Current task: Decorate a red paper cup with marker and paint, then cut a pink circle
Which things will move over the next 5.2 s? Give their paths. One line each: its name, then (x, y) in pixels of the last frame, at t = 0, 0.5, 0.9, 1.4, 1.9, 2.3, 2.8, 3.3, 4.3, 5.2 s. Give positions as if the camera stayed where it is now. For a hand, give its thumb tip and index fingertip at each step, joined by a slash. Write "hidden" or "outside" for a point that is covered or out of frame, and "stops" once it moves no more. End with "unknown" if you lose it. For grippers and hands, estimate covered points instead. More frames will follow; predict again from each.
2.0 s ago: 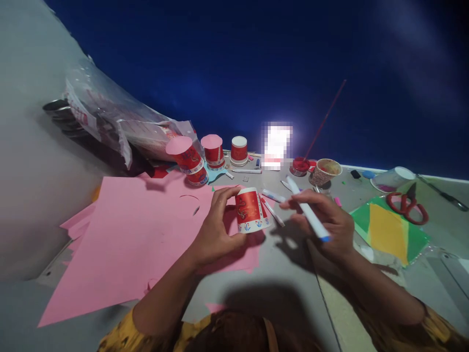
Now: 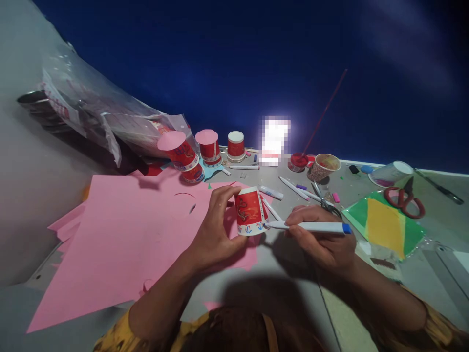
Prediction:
white marker with blue end: (309, 227) (309, 227) (311, 225) (308, 226) (310, 229) (303, 231) (301, 232) (313, 227) (304, 236) (299, 237)
left hand: (245, 230)/(246, 190) (245, 232)/(245, 190) (245, 232)/(246, 190) (245, 233)/(247, 191) (249, 234)/(248, 194) (249, 236)/(249, 196) (249, 236)/(251, 196) (249, 235)/(249, 195) (255, 239)/(251, 196) (255, 240)/(254, 197)
right hand: (290, 225)/(284, 232) (291, 227)/(285, 233) (292, 225)/(286, 232) (291, 225)/(285, 233) (290, 228)/(286, 234) (286, 231)/(282, 239) (285, 230)/(282, 240) (294, 225)/(291, 235) (285, 235)/(279, 244) (282, 236)/(277, 244)

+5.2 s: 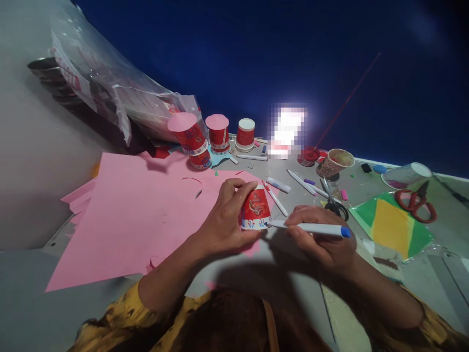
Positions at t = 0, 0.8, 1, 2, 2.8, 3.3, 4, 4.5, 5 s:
red paper cup with blue markings: (255, 206) (256, 210) (257, 210) (257, 208) (257, 207) (256, 210) (257, 213) stops
white marker with blue end: (309, 228) (305, 228) (301, 229) (309, 224) (316, 222) (302, 229) stops
left hand: (260, 228)/(264, 186) (262, 231)/(264, 188) (262, 231)/(264, 188) (266, 228)/(267, 185) (262, 227)/(266, 185) (265, 232)/(267, 186) (269, 235)/(269, 190) (270, 239)/(270, 193) (270, 238)/(269, 194)
right hand: (291, 226)/(285, 233) (287, 227)/(283, 234) (285, 226)/(280, 235) (290, 222)/(286, 230) (296, 218)/(290, 225) (286, 228)/(279, 233) (284, 227)/(278, 235) (281, 231)/(276, 236) (284, 230)/(281, 238)

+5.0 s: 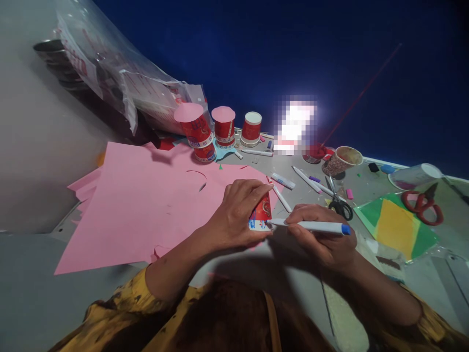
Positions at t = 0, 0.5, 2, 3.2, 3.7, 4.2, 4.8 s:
red paper cup with blue markings: (262, 210) (263, 213) (269, 203) (271, 188) (270, 192) (265, 197) (256, 199)
white marker with blue end: (309, 226) (302, 229) (283, 187) (290, 178) (290, 177) (288, 176) (285, 182)
left hand: (274, 232)/(275, 189) (273, 234)/(275, 191) (277, 232)/(274, 176) (269, 209)/(260, 168) (265, 219)/(265, 166) (263, 195)/(261, 169) (250, 190)/(258, 171)
right hand: (289, 224)/(287, 232) (284, 228)/(281, 234) (273, 233)/(272, 180) (274, 217)/(279, 170) (266, 219)/(279, 177) (263, 215)/(273, 183) (261, 225)/(276, 178)

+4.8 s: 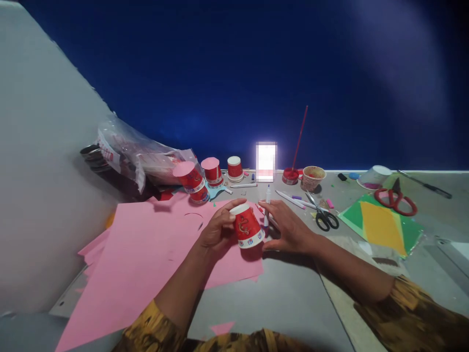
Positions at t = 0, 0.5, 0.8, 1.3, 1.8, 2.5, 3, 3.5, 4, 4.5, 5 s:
red paper cup with blue markings: (247, 225) (253, 231) (256, 226) (258, 222) (253, 222) (257, 229) stops
white marker with blue end: (267, 205) (265, 203) (266, 200) (272, 206) (288, 209) (296, 219) (293, 219) (292, 219) (295, 220) (294, 219) (293, 223)
left hand: (239, 218)/(244, 201) (243, 221)/(251, 203) (258, 250)/(258, 204) (253, 249)/(253, 201) (248, 243)/(251, 201) (250, 250)/(259, 207) (251, 252)/(260, 208) (251, 252)/(259, 208) (252, 253)/(259, 209) stops
right hand: (259, 251)/(257, 203) (258, 255)/(253, 210) (259, 251)/(257, 206) (263, 255)/(259, 201) (278, 219)/(274, 195) (279, 218)/(275, 218) (279, 218)/(274, 218) (278, 219)/(274, 221) (280, 220)/(275, 222) (280, 218)/(275, 221) (277, 222)/(274, 226)

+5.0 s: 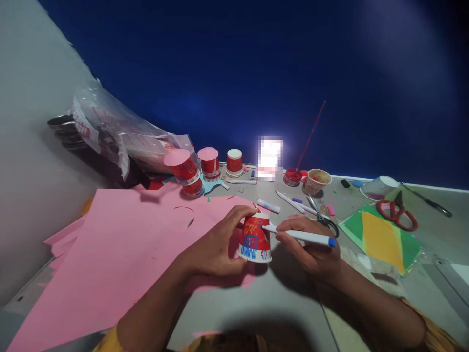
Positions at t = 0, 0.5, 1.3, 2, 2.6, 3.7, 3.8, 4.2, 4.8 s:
white marker with blue end: (300, 235) (305, 231) (308, 230) (311, 234) (310, 240) (311, 239) (313, 238) (310, 238) (309, 236)
right hand: (281, 231)/(277, 236) (287, 228)/(281, 232) (290, 225)/(284, 231) (291, 228)/(287, 236) (290, 234)/(283, 241) (290, 231)/(285, 241) (293, 231)/(289, 241) (289, 231)/(283, 238) (290, 229)/(285, 238)

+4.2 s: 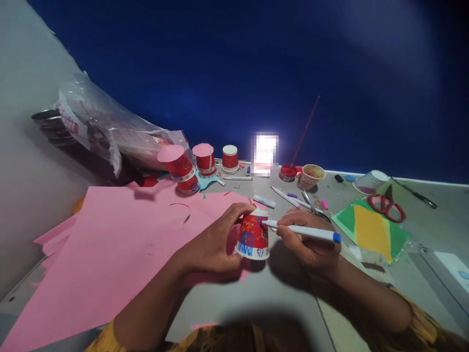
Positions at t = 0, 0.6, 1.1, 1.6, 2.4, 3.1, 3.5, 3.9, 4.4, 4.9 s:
red paper cup with blue markings: (253, 235) (254, 237) (255, 237) (255, 238) (254, 236) (247, 209) (251, 211) (275, 225) (259, 231) (247, 225)
white marker with blue end: (302, 230) (301, 228) (311, 224) (302, 226) (299, 228) (293, 222) (288, 214) (301, 201) (306, 185) (297, 239)
left hand: (247, 259)/(257, 212) (250, 263)/(257, 212) (250, 264)/(257, 213) (247, 263)/(259, 214) (247, 261)/(259, 213) (248, 233)/(237, 196) (254, 232)/(238, 201) (245, 241)/(256, 200) (248, 251)/(265, 208) (247, 245)/(253, 205)
right hand: (282, 224)/(277, 231) (283, 222)/(279, 231) (291, 217)/(288, 228) (284, 219)/(280, 227) (281, 222)/(279, 232) (270, 221)/(274, 212) (274, 209)/(275, 205) (287, 211)/(286, 202) (293, 185)/(287, 188) (275, 238)/(270, 240)

